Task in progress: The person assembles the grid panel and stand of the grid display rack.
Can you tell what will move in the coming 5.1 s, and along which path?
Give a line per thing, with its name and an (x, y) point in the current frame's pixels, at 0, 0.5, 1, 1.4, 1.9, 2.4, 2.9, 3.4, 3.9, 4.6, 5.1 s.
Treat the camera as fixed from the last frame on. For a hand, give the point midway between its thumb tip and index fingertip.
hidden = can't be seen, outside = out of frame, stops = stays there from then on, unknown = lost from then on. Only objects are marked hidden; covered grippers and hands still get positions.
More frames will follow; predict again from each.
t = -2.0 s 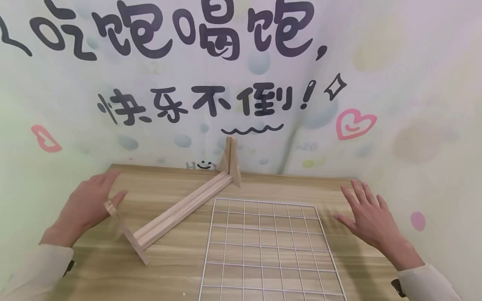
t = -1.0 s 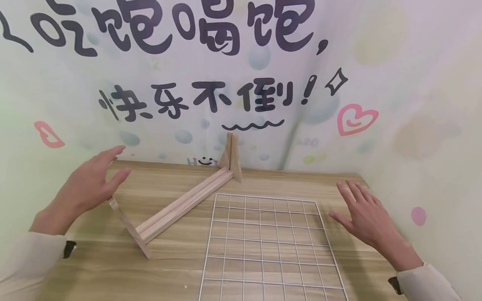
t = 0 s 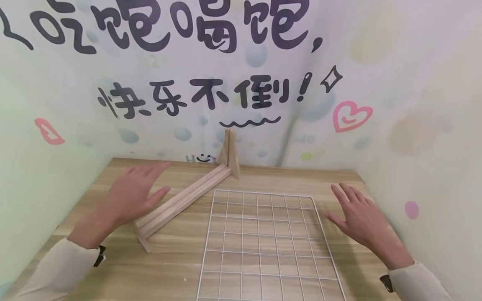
left hand: (168, 176) (183, 186) (191, 196) (194, 201) (198, 206) (201, 211) (204, 216) (206, 220) (209, 226) stops
right hand: (328, 200) (326, 203) (322, 208) (320, 211) (315, 217) (315, 220) (315, 224) (315, 231) (317, 235) (317, 234) (320, 232)

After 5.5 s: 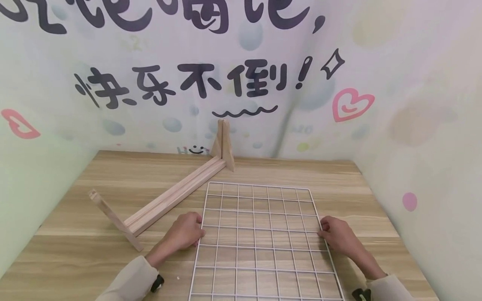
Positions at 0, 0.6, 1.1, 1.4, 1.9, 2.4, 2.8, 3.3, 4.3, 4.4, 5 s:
white wire grid panel: (263, 229) (262, 228) (260, 223) (258, 217) (259, 208) (260, 200) (260, 193) (260, 185) (259, 176) stops
left hand: (202, 227) (203, 226) (201, 223) (201, 217) (198, 204) (197, 199) (195, 195) (194, 187) (191, 169) stops
right hand: (319, 228) (318, 227) (316, 222) (317, 217) (317, 207) (319, 199) (320, 192) (324, 183) (328, 174) (328, 173) (331, 171)

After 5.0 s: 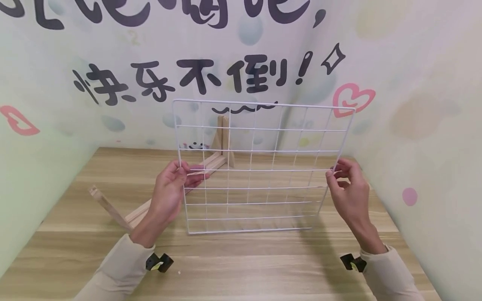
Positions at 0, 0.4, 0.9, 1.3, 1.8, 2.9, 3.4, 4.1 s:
white wire grid panel: (261, 170) (261, 163) (265, 162) (263, 160) (264, 160) (268, 161) stops
left hand: (188, 168) (186, 166) (189, 165) (189, 166) (189, 164) (192, 163) (194, 163) (193, 155)
right hand: (331, 167) (330, 167) (284, 177) (267, 178) (258, 170) (256, 162) (259, 161) (261, 160)

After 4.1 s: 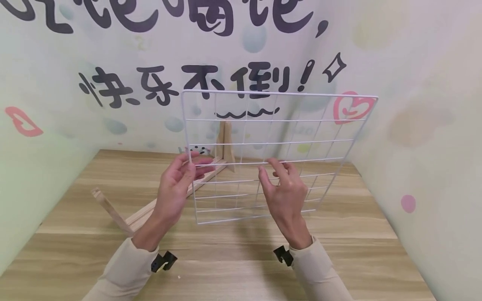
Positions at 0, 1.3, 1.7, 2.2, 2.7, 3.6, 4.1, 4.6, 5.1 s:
white wire grid panel: (272, 162) (277, 160) (278, 159) (280, 159) (279, 158) (281, 155) (280, 154) stops
wooden rack stand: (181, 191) (181, 191) (180, 192) (181, 191) (181, 190) (188, 190) (194, 188) (199, 188) (203, 190)
left hand: (198, 158) (108, 190) (122, 206) (127, 206) (129, 208) (135, 204) (141, 201) (146, 198) (151, 195)
right hand: (263, 164) (270, 160) (271, 159) (274, 160) (273, 158) (275, 155) (275, 154) stops

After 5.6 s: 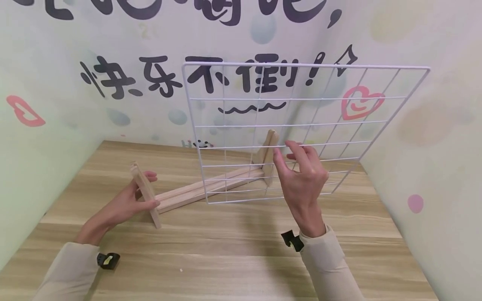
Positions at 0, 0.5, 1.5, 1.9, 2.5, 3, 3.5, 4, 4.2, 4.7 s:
white wire grid panel: (286, 145) (286, 141) (289, 131) (289, 126) (293, 119) (293, 110) (292, 102) (286, 99) (285, 98) (285, 94)
wooden rack stand: (211, 186) (214, 188) (222, 189) (225, 190) (231, 191) (234, 192) (236, 193) (237, 193) stops
left hand: (157, 188) (161, 188) (170, 182) (173, 181) (177, 179) (179, 176) (177, 175) (179, 172) (180, 173) (183, 172)
right hand: (281, 146) (281, 141) (287, 130) (289, 125) (293, 118) (292, 109) (291, 102) (284, 98) (283, 97) (283, 92)

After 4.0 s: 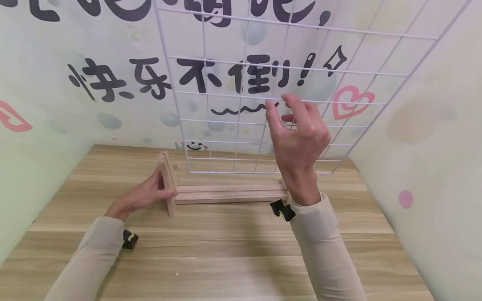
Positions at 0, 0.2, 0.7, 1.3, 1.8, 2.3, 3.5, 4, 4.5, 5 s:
white wire grid panel: (278, 100) (277, 98) (277, 94) (270, 88) (263, 80) (258, 78) (251, 83) (251, 87) (251, 92) (251, 96)
left hand: (173, 175) (174, 175) (177, 174) (177, 174) (177, 174) (177, 175) (177, 175) (162, 131) (158, 100) (157, 86)
right hand: (276, 98) (275, 97) (275, 93) (267, 85) (257, 77) (249, 77) (243, 79) (241, 85) (239, 90) (239, 95)

